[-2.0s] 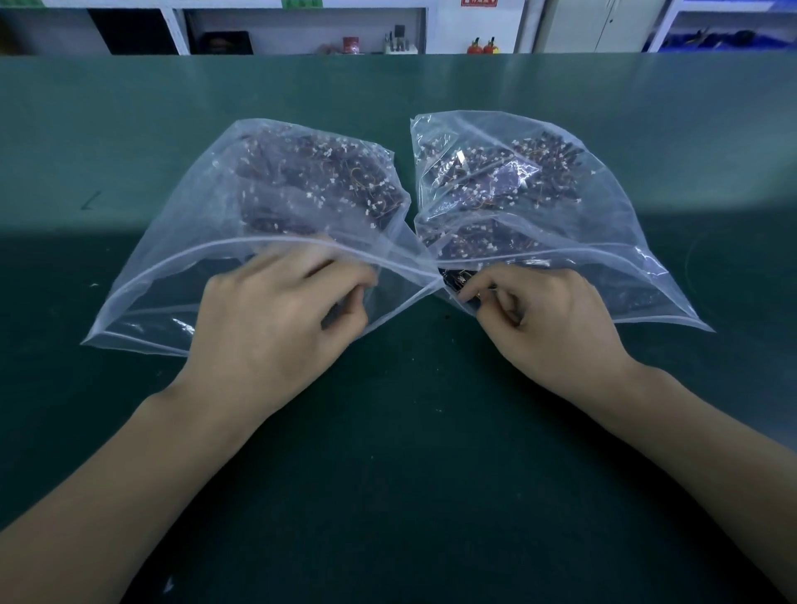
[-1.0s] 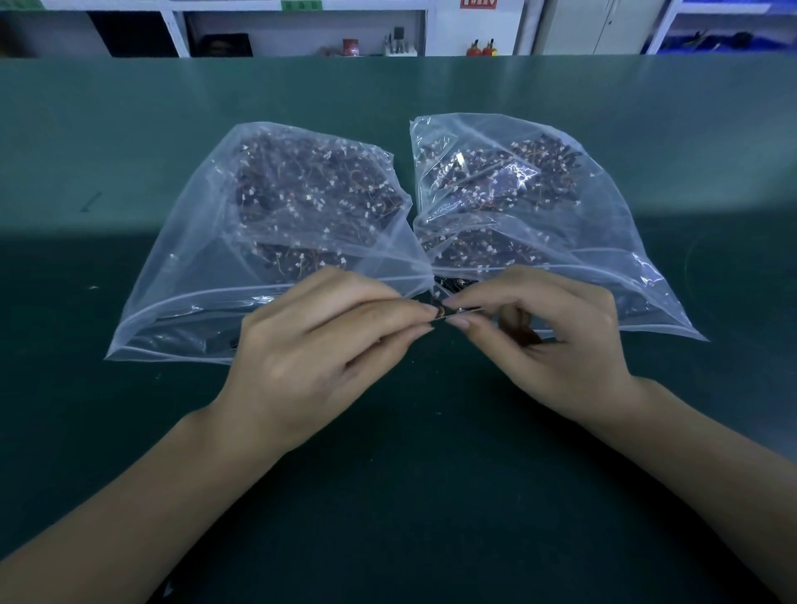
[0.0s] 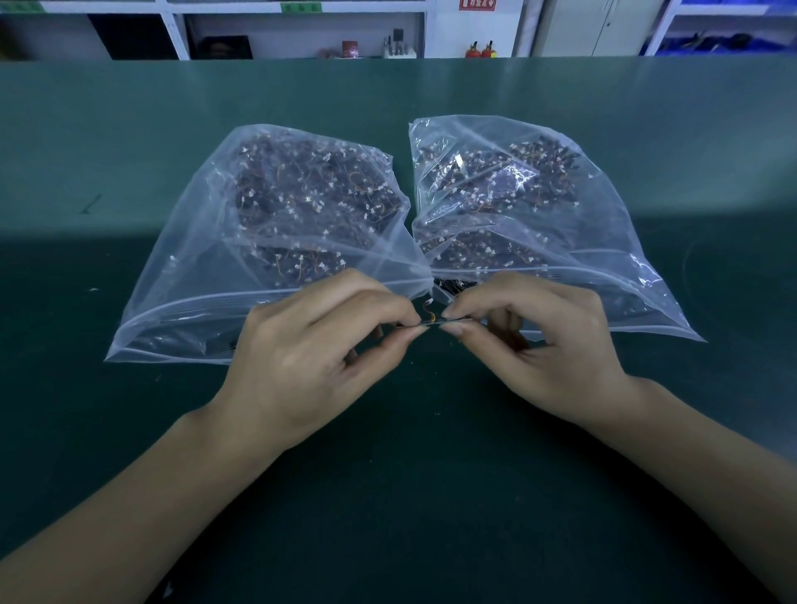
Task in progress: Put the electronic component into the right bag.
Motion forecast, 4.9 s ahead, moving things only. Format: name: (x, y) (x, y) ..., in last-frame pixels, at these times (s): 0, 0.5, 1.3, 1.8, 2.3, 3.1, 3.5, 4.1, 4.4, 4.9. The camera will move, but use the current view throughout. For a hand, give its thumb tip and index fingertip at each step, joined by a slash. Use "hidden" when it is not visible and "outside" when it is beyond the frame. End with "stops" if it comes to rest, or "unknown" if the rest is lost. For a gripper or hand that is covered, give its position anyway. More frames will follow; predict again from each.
small black circuit board with wires: (436, 323) (439, 325) (474, 286) (477, 292) hidden hidden hidden hidden hidden hidden
small black circuit board with wires: hidden hidden hidden hidden hidden (397, 295) (414, 302) (440, 314) stops
left hand: (403, 309)/(395, 314) (405, 312)/(399, 311) (348, 259)/(314, 318) (310, 300)/(314, 277) (293, 280)/(309, 283) (357, 277)/(372, 271) unknown
right hand: (454, 314)/(453, 309) (447, 329)/(451, 303) (484, 286)/(483, 286) (478, 300)/(468, 292) (499, 281)/(488, 280) (490, 286)/(470, 278) unknown

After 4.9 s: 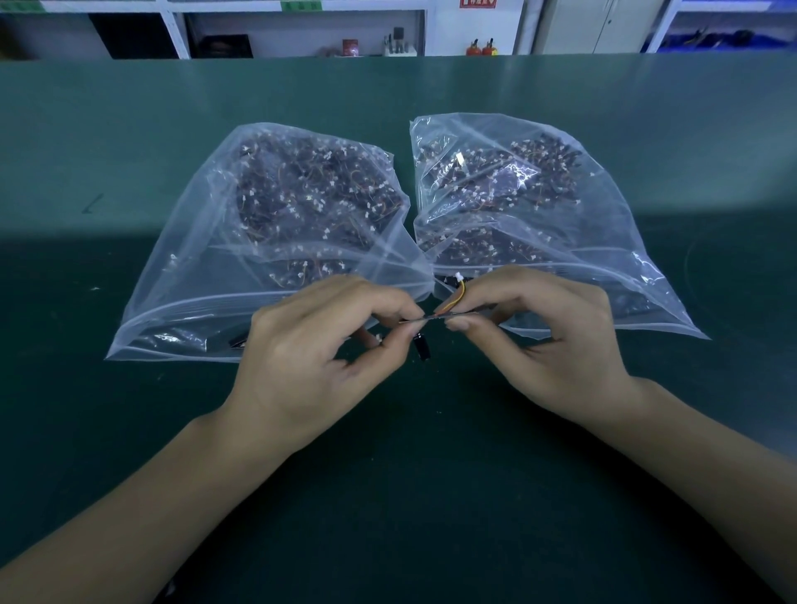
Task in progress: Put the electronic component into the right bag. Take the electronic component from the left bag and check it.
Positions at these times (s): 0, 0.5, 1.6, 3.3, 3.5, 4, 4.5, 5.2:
small black circuit board with wires: (440, 316) (439, 320) (501, 291) hidden hidden hidden hidden hidden
small black circuit board with wires: (420, 345) (419, 347) (416, 342) (435, 314) (437, 318) (437, 320) (437, 320) (455, 296)
left hand: (401, 309)/(398, 310) (401, 315)/(401, 311) (397, 311)/(397, 316) (410, 312)/(417, 305) (408, 307)/(399, 304) (408, 311)/(399, 311) (407, 313)/(398, 313) (411, 321)/(405, 296)
right hand: (457, 311)/(458, 302) (455, 316)/(457, 308) (483, 296)/(480, 288) (454, 311)/(451, 296) (455, 304)/(455, 291) (455, 312)/(454, 302) (458, 312)/(456, 302) (480, 280)/(467, 281)

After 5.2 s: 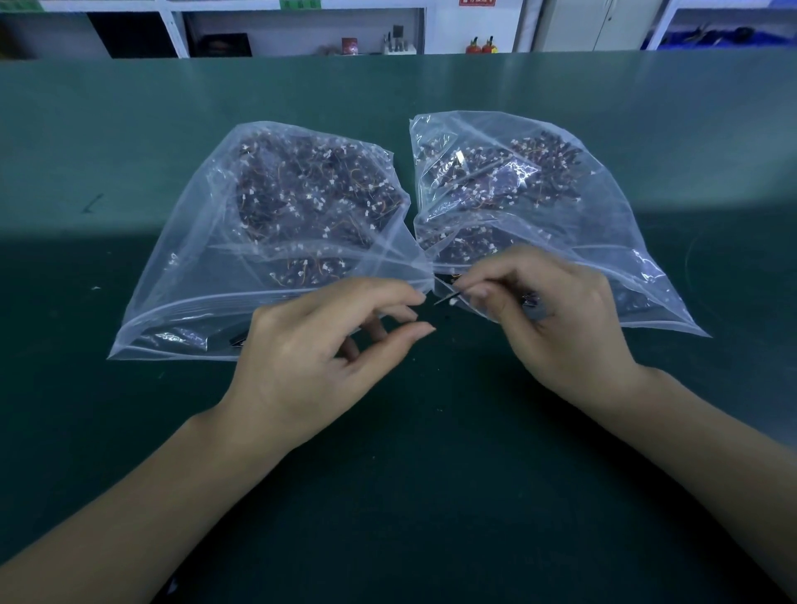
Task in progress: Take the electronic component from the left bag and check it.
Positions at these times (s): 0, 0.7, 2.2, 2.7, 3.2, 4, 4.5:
small black circuit board with wires: (456, 294) (479, 267) hidden hidden hidden hidden hidden
left hand: (411, 319)/(405, 294) (393, 296)/(382, 335) (353, 277)/(375, 283) unknown
right hand: (480, 278)/(467, 280) (516, 280)/(480, 272) (470, 304)/(446, 297) unknown

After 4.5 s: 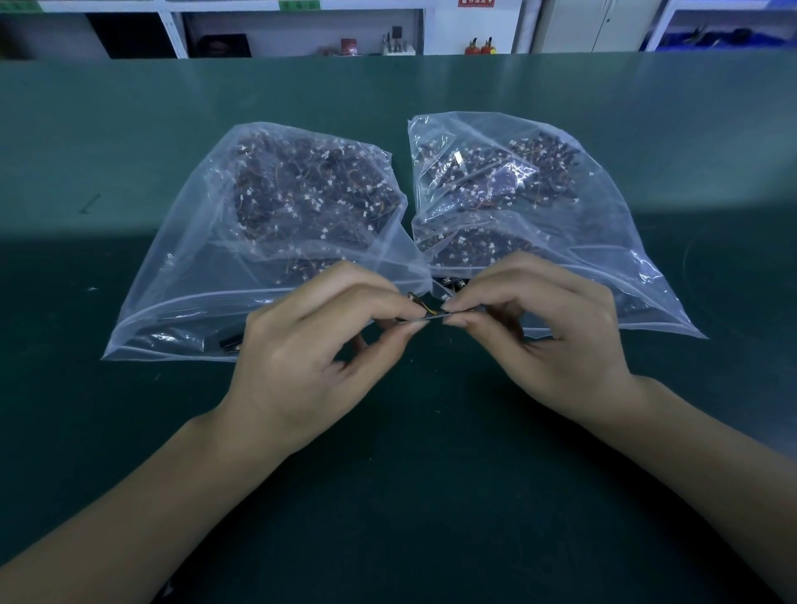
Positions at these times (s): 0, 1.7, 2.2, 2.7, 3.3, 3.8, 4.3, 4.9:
small black circuit board with wires: hidden (341, 305) (381, 306) (432, 309) (431, 317) (457, 287) (496, 289) hidden
left hand: (400, 309)/(403, 304) (333, 305)/(333, 302) unknown
right hand: (455, 308)/(453, 301) (492, 297)/(474, 293) (439, 314)/(438, 289) (456, 303)/(454, 294) (450, 314)/(447, 308) (473, 288)/(482, 295) (484, 299)/(483, 296) (506, 291)/(499, 290)

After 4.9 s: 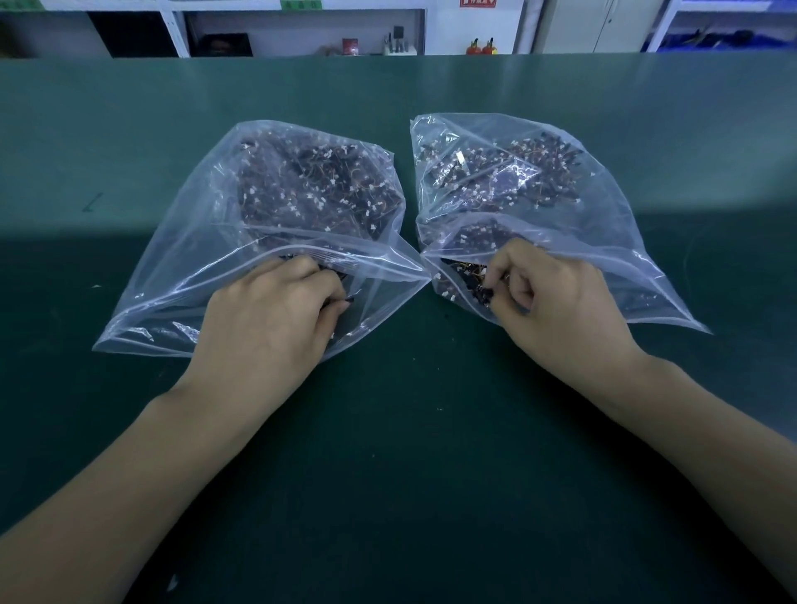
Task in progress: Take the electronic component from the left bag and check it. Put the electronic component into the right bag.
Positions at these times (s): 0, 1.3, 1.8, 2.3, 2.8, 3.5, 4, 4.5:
small black circuit board with wires: (344, 300) (432, 308) (433, 314) (435, 317) (467, 268) hidden hidden hidden
left hand: (337, 305)/(329, 306) (402, 297)/(391, 298) (407, 302)/(396, 307) (410, 306)/(399, 306) (373, 270)/(341, 324) (335, 302)/(339, 285) (322, 298)/(328, 283) (354, 326)/(375, 301)
right hand: (508, 290)/(501, 289) (460, 303)/(457, 301) (456, 309)/(459, 308) (453, 316)/(456, 308) (483, 274)/(486, 278) (508, 279)/(488, 271) (505, 283)/(475, 290) (498, 284)/(468, 298)

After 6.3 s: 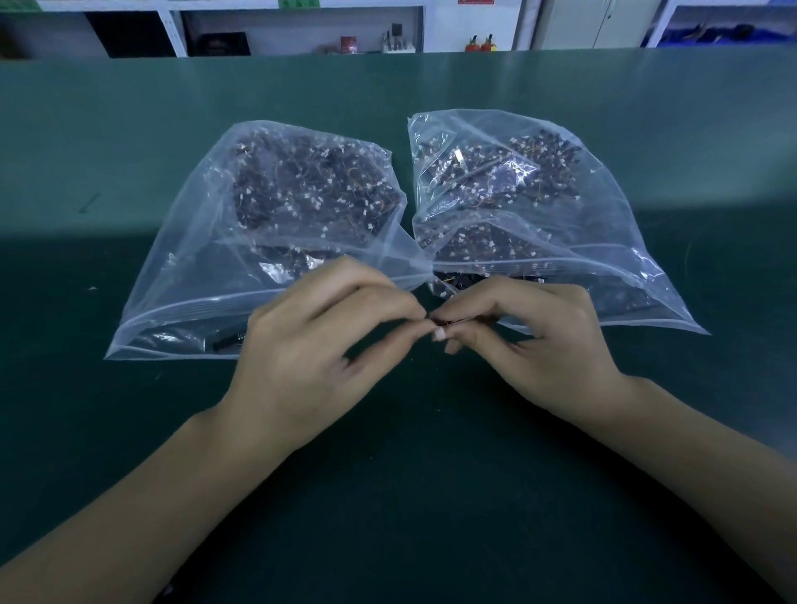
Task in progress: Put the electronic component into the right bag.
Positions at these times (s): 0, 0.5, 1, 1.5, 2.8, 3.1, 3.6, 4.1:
small black circuit board with wires: (437, 323) (441, 317) (463, 300) (491, 290) (509, 303) (505, 306) (504, 301) (497, 287)
small black circuit board with wires: hidden (420, 324) (413, 297) (417, 317) (434, 301) (432, 305) (439, 298) (464, 282)
left hand: (412, 310)/(413, 300) (403, 306)/(408, 289) (389, 303)/(403, 274) (385, 305)/(385, 315) (390, 293)/(387, 290) (394, 295)/(389, 300) (409, 310)/(403, 288) (393, 302)/(405, 274)
right hand: (446, 324)/(442, 317) (452, 314)/(453, 301) (458, 303)/(459, 288) (481, 286)/(499, 284) (453, 307)/(455, 289) (449, 305)/(449, 295) (455, 299)/(455, 291) (495, 286)/(513, 288)

